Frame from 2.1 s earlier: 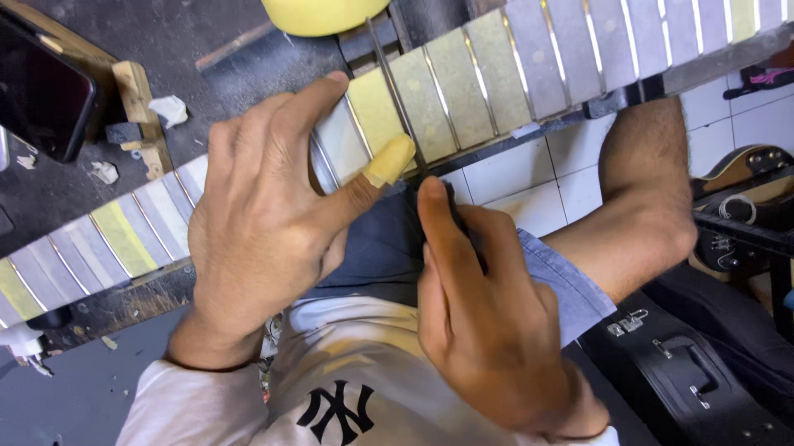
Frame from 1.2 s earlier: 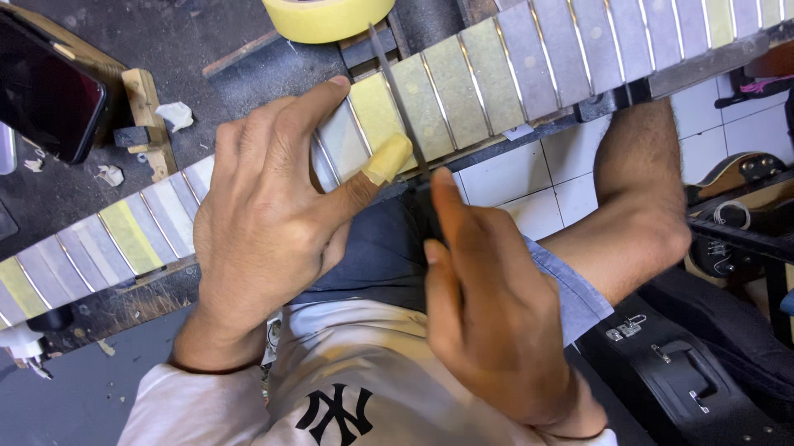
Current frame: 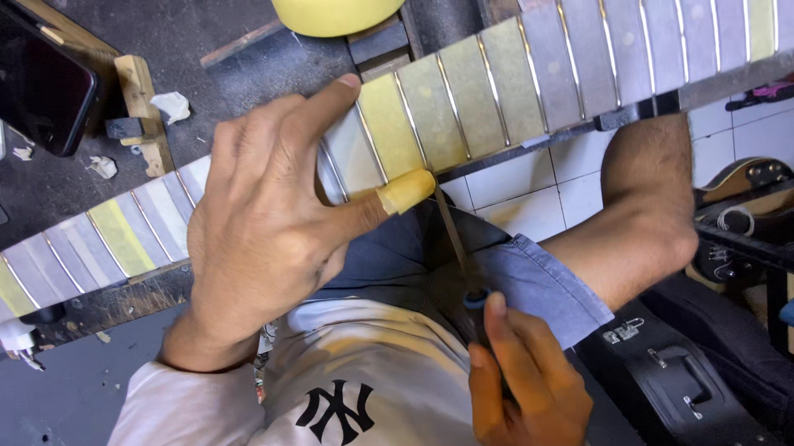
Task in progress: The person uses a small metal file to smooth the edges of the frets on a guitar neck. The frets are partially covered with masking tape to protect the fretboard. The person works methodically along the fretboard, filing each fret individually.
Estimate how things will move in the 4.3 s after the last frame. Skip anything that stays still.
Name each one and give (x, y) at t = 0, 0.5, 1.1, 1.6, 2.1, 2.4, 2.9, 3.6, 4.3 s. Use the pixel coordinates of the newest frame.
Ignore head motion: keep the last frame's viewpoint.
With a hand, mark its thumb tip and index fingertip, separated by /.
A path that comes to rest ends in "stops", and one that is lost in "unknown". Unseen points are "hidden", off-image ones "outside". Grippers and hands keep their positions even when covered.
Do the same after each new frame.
small metal file with black and blue handle: (471, 285) (464, 278) (429, 170) (439, 204) (447, 220) (468, 273) (469, 236) (477, 227) (462, 277)
left hand: (402, 191)/(374, 171) (385, 181)/(419, 171) (372, 166)/(411, 149) (380, 172)/(390, 171) (378, 168)/(382, 175) (391, 179)/(398, 194) (394, 185)/(395, 205) (387, 186)/(373, 219) (391, 179)/(360, 112)
right hand: (481, 345)/(491, 302) (471, 335)/(481, 292) (447, 247)/(444, 188) (449, 280)/(450, 218) (453, 300)/(468, 230) (489, 346)/(494, 283) (491, 305)/(502, 240) (490, 304)/(503, 231) (481, 339)/(478, 303)

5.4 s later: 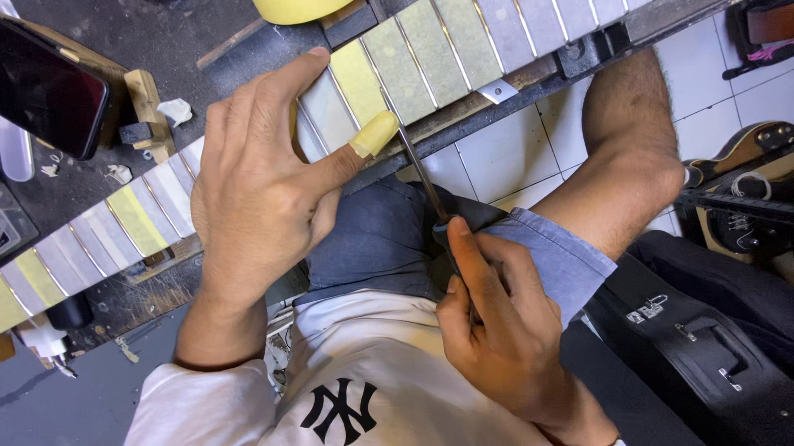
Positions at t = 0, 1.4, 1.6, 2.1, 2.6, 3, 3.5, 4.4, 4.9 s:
small metal file with black and blue handle: (440, 213) (453, 241) (427, 181) (407, 144) (423, 186) (408, 151) (424, 191) (445, 236) (442, 224)
left hand: (355, 140)/(357, 126) (359, 140)/(364, 107) (362, 147)/(373, 138) (359, 144)/(366, 141) (357, 137)/(329, 79) (361, 133)/(389, 111) (361, 134)/(354, 127) (368, 138)/(337, 84) (364, 135)/(324, 71)
right hand: (466, 276)/(460, 229) (477, 303)/(470, 257) (447, 256)/(440, 185) (427, 234)/(424, 150) (455, 269)/(435, 205) (433, 230)/(412, 173) (451, 256)/(441, 204) (475, 296)/(453, 257) (466, 287)/(455, 240)

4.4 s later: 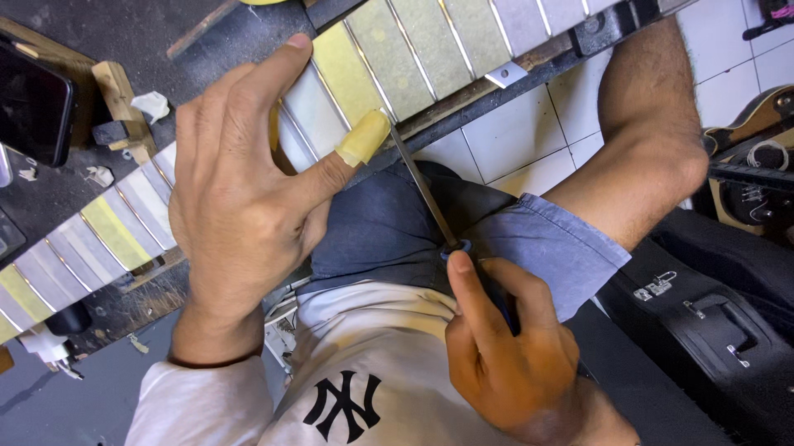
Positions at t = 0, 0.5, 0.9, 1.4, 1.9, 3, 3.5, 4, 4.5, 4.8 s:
small metal file with black and blue handle: (449, 238) (447, 229) (427, 205) (404, 144) (400, 138) (442, 199) (516, 245) (479, 246) (446, 218) (434, 184)
left hand: (362, 139)/(323, 80) (357, 136)/(307, 65) (356, 134)/(346, 136) (341, 127)/(373, 112) (336, 131)/(374, 111) (349, 143)/(340, 90) (383, 143)/(354, 99) (376, 172)/(358, 165) (349, 149)/(356, 158) (350, 144)/(349, 159)
right hand: (482, 300)/(459, 262) (473, 294)/(460, 249) (450, 275)/(439, 223) (431, 227)/(415, 155) (433, 229)/(413, 153) (478, 275)/(454, 214) (528, 302)/(544, 258) (500, 302)/(514, 242) (465, 281)/(468, 233) (461, 249)/(461, 179)

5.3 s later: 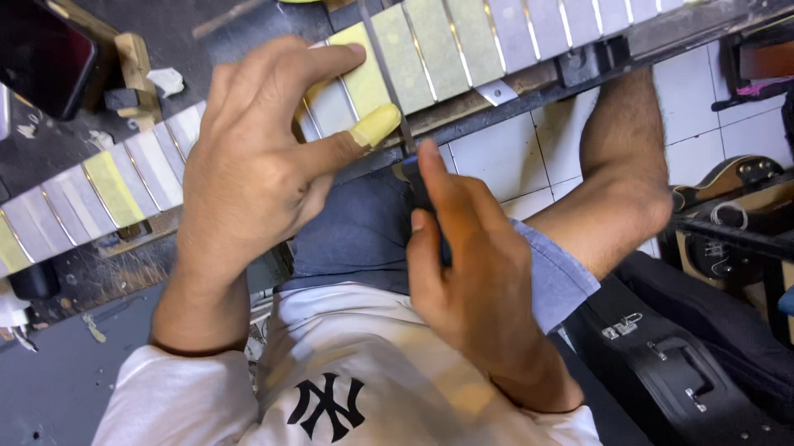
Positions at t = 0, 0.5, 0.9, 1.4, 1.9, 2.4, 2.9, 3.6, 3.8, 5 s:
small metal file with black and blue handle: (409, 149) (431, 203) (438, 218) (445, 225) (445, 233) (438, 218) (444, 219) (401, 109) (432, 172) (423, 145)
left hand: (373, 130)/(352, 136) (381, 134)/(359, 122) (381, 127)/(348, 148) (385, 131)/(348, 137) (370, 114)/(343, 137) (374, 117)/(356, 126) (380, 120)/(342, 98) (382, 115)/(354, 74) (383, 116)/(351, 83) (381, 116)/(344, 95)
right hand: (428, 213)/(429, 147) (441, 261)/(449, 215) (451, 271)/(459, 228) (465, 278)/(467, 235) (463, 288)/(471, 245) (453, 274)/(460, 226) (465, 284)/(469, 221) (418, 187)/(414, 112) (454, 231)/(450, 173) (443, 204)/(444, 145)

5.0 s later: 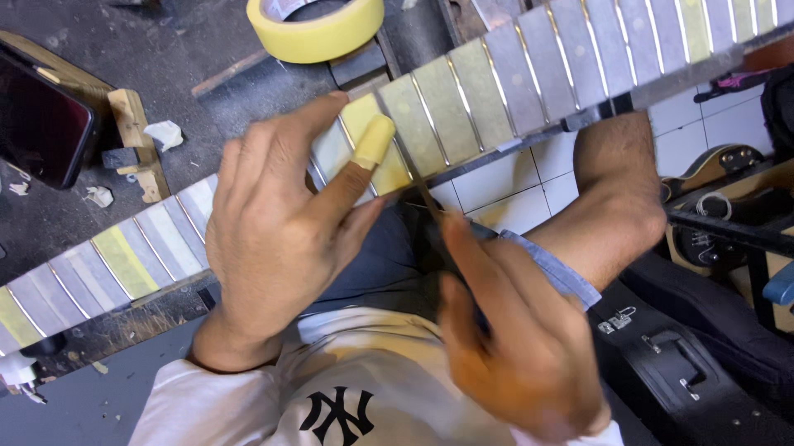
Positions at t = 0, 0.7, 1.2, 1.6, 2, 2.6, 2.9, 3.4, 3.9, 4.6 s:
small metal file with black and blue handle: (437, 218) (436, 226) (441, 235) (496, 255) (479, 261) (449, 281) (446, 273) (438, 268) (437, 253) (443, 270)
left hand: (389, 178)/(353, 164) (394, 179)/(351, 165) (382, 198)/(340, 170) (397, 226)/(378, 202) (373, 218)/(352, 213) (378, 196)/(364, 146) (365, 193)/(355, 137) (373, 188)/(372, 198) (385, 188)/(353, 147) (371, 190)/(355, 209)
right hand: (458, 273)/(458, 220) (463, 292)/(462, 225) (462, 286)/(463, 223) (506, 328)/(522, 263) (491, 331)/(504, 267) (469, 332)/(459, 298) (465, 332)/(460, 287) (459, 322)/(453, 284) (456, 310)/(446, 268) (460, 328)/(454, 283)

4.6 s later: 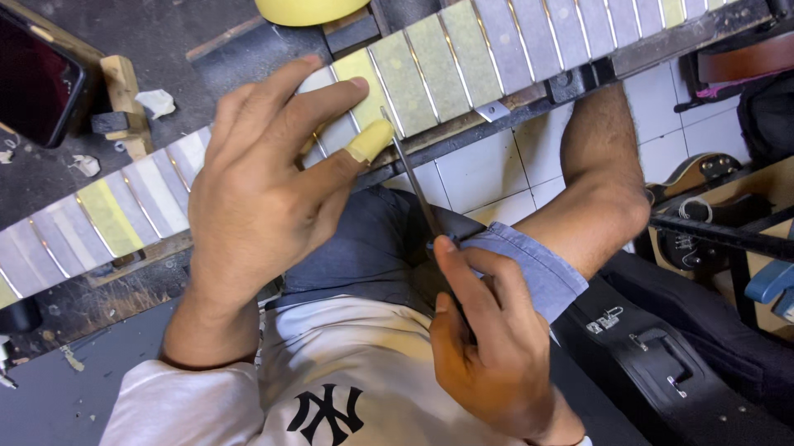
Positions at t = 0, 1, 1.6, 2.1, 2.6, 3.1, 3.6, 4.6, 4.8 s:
small metal file with black and blue handle: (435, 233) (468, 212) (441, 171) (466, 227) (464, 164) (477, 220) (479, 228) (489, 203) (477, 217)
left hand: (365, 147)/(349, 167) (390, 147)/(392, 152) (394, 151)/(376, 164) (382, 137)/(386, 154) (377, 135)/(394, 140) (392, 141)/(392, 154) (387, 139)/(393, 154) (373, 154)/(385, 169) (374, 141)/(394, 156)
right hand: (452, 292)/(447, 244) (486, 261)/(487, 220) (457, 236)/(460, 184) (482, 280)/(485, 237) (487, 225)/(490, 165) (501, 268)/(497, 228) (514, 277)/(498, 230) (509, 267)/(520, 204) (496, 276)/(498, 222)

